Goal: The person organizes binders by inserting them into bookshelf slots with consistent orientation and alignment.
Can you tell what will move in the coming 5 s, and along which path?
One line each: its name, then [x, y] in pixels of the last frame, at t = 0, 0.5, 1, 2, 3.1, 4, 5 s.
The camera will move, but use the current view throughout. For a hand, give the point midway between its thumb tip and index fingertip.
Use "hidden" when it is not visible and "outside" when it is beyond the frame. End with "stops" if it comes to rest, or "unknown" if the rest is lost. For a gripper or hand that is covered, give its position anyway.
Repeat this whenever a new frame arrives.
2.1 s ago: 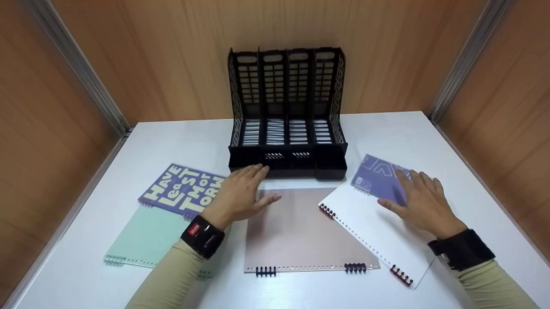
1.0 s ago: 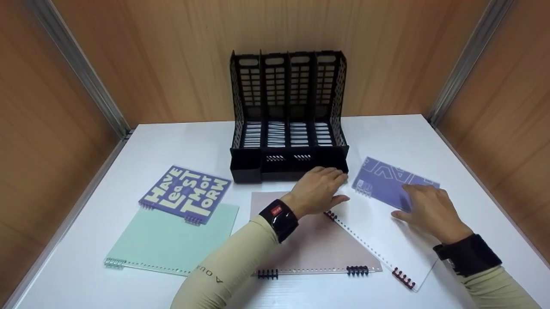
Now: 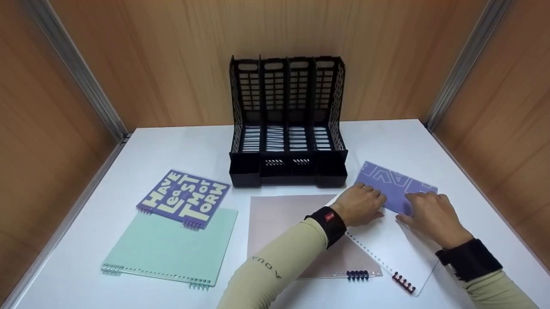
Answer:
small purple lettered notebook: [395, 187] [395, 187] [395, 187] [395, 185] [368, 155] [384, 143] [363, 111]
left hand: [377, 208] [381, 206] [376, 200] [374, 199] [373, 173] [315, 133] [234, 151]
right hand: [400, 212] [400, 215] [404, 212] [401, 212] [389, 201] [387, 178] [358, 147]

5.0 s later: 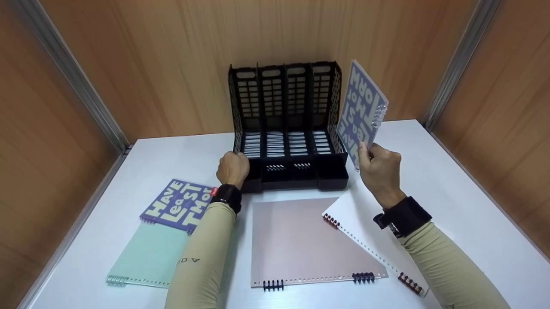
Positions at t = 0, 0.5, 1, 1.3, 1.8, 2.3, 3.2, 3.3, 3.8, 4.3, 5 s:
small purple lettered notebook: [361, 113] [349, 104] [344, 103] [344, 108] [338, 115] [341, 121] stops
left hand: [235, 158] [236, 160] [235, 160] [236, 159] [236, 160] [236, 159] [236, 159] [236, 160] [234, 156] [245, 143] [320, 196]
right hand: [358, 149] [342, 139] [339, 134] [340, 139] [337, 146] [339, 146] [340, 151] [340, 151] [340, 145] [348, 158] [358, 208]

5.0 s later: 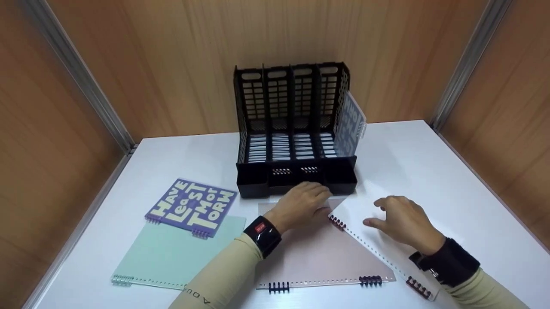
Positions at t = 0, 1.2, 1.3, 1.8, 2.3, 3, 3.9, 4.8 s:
white notebook with red rings: [388, 242] [398, 228] [399, 228] [400, 230] [403, 228] [392, 234] [374, 209] [364, 157]
left hand: [327, 201] [356, 237] [357, 237] [360, 240] [364, 230] [380, 212] [387, 187] [248, 139]
right hand: [366, 214] [392, 264] [392, 265] [397, 268] [398, 262] [409, 251] [397, 223] [380, 194]

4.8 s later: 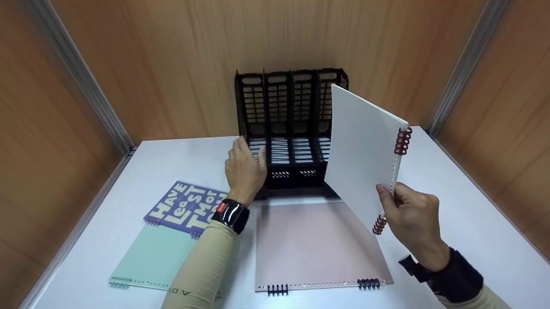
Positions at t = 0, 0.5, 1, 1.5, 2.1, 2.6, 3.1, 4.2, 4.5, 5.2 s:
white notebook with red rings: [365, 156] [361, 135] [364, 110] [361, 99] [358, 95] [349, 107] [341, 115] [340, 119] [344, 122] [348, 122]
left hand: [249, 142] [240, 163] stops
right hand: [379, 197] [364, 179] [356, 160] [350, 147] [345, 140] [342, 147] [341, 149] [340, 150] [338, 154] [348, 151]

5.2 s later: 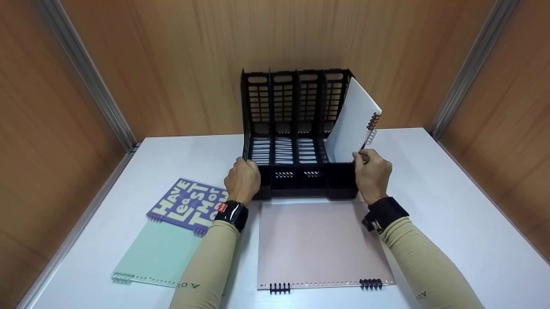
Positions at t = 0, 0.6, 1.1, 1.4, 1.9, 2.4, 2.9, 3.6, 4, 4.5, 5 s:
pink notebook with dark rings: [320, 245] [320, 245] [320, 245] [320, 245] [320, 245] [320, 245] [320, 243] [320, 241] [319, 238] [316, 235] [317, 223]
left hand: [244, 164] [244, 161] [255, 158] [277, 182] [303, 247] [302, 276] [302, 279] [302, 281] [295, 266] [295, 252] [300, 220]
right hand: [353, 153] [354, 159] [340, 185] [334, 204] [333, 244] [336, 281] [337, 280] [340, 281] [341, 280] [344, 267] [352, 253]

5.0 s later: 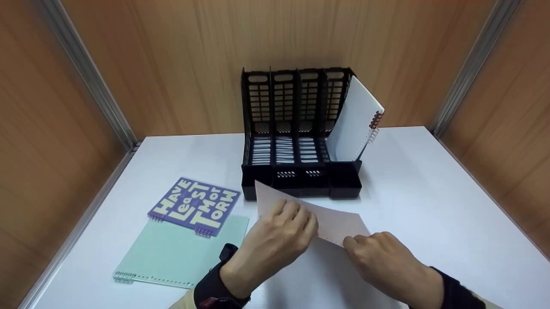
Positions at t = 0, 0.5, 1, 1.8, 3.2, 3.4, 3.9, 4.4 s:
pink notebook with dark rings: [320, 222] [316, 183] [335, 165] [350, 104] [340, 93] [338, 96] [328, 105] [330, 111]
left hand: [302, 219] [267, 163] [244, 165] [242, 186] stops
right hand: [355, 252] [354, 228] [361, 204] [352, 156] [324, 141] [323, 141] [321, 147] [322, 152]

